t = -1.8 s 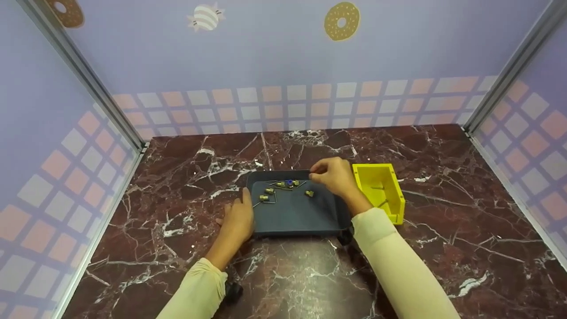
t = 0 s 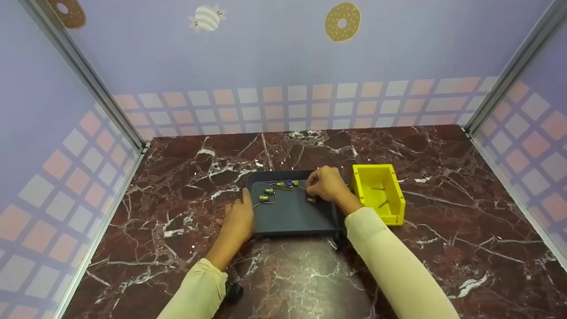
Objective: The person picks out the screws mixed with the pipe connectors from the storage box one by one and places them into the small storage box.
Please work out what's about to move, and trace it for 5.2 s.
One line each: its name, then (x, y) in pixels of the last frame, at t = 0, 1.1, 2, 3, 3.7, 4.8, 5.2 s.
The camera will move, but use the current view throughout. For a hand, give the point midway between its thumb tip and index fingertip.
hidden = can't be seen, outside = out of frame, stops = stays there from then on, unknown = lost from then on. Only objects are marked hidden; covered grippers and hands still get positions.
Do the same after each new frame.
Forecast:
thin metal screw: (304, 187) (381, 172) (383, 204) stops
thin metal screw: (287, 189) (287, 189) (287, 189) hidden (286, 190) (298, 186) (303, 185)
right hand: (305, 184) (379, 169) (364, 168) (287, 182) (282, 184) unknown

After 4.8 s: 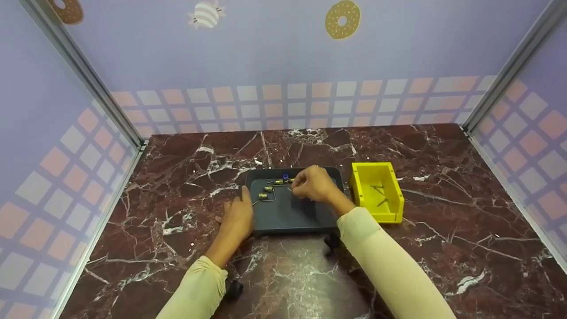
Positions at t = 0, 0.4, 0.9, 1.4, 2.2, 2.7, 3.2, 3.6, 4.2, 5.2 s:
thin metal screw: (297, 184) (302, 183) (350, 167) (375, 170) (377, 174) (366, 194) stops
thin metal screw: (277, 185) (277, 185) (277, 185) (277, 185) (277, 185) (277, 185) (277, 185) (277, 185) (278, 187) (279, 200)

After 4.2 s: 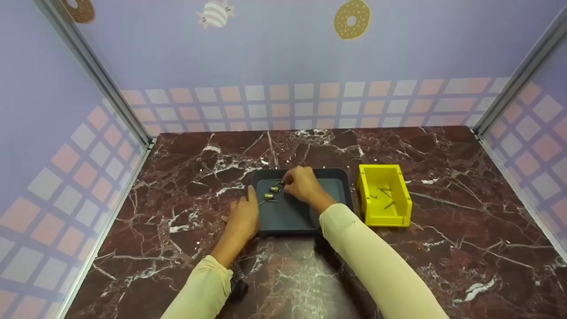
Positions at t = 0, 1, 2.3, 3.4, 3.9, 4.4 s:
thin metal screw: (284, 187) (285, 200) (349, 170) (389, 183) (385, 205) (385, 205)
right hand: (282, 180) (288, 193) (344, 168) (385, 175) (377, 173) (324, 178)

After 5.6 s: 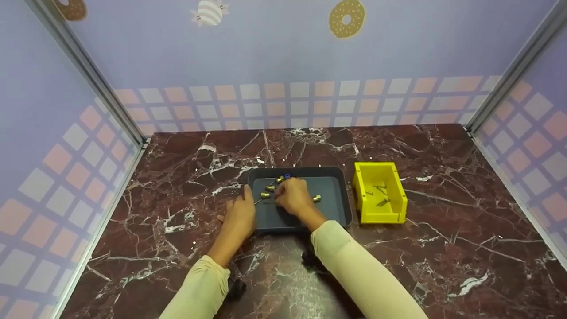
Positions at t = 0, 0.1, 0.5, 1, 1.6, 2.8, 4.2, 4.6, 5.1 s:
thin metal screw: (276, 202) (276, 202) (277, 201) (279, 200) (282, 194) (330, 170) (379, 187) stops
right hand: (273, 196) (275, 196) (275, 197) (276, 195) (281, 190) (329, 167) (369, 167) (333, 170) (287, 182)

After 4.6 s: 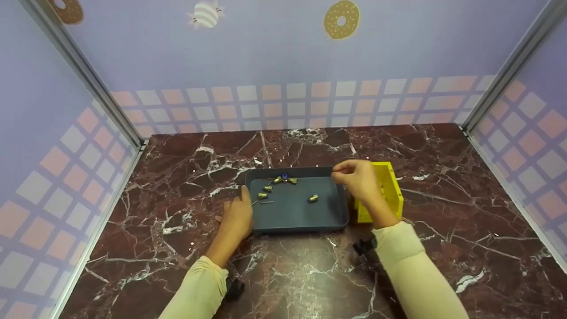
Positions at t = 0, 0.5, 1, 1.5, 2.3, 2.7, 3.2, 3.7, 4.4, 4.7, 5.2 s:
thin metal screw: (267, 202) (267, 202) (267, 202) (267, 202) (270, 201) (271, 197) (284, 189) (312, 177) (375, 167) (382, 169) (382, 170)
right hand: (329, 170) (284, 183) (269, 193) (267, 195) (269, 196) (270, 193) (286, 186) (314, 175) (373, 166) (382, 168) (383, 169)

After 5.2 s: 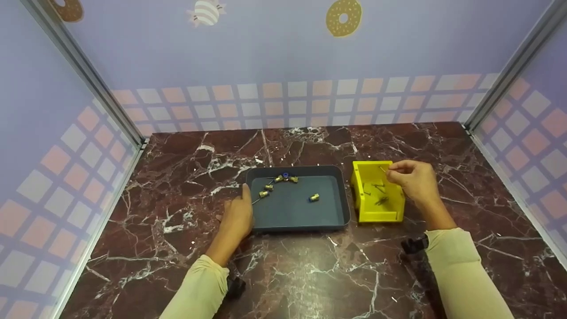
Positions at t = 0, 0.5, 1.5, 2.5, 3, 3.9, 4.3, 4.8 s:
thin metal screw: (384, 169) (372, 193) stops
right hand: (384, 168) (382, 167) (305, 165) (252, 191) (250, 191) (254, 194) (256, 197) (260, 199)

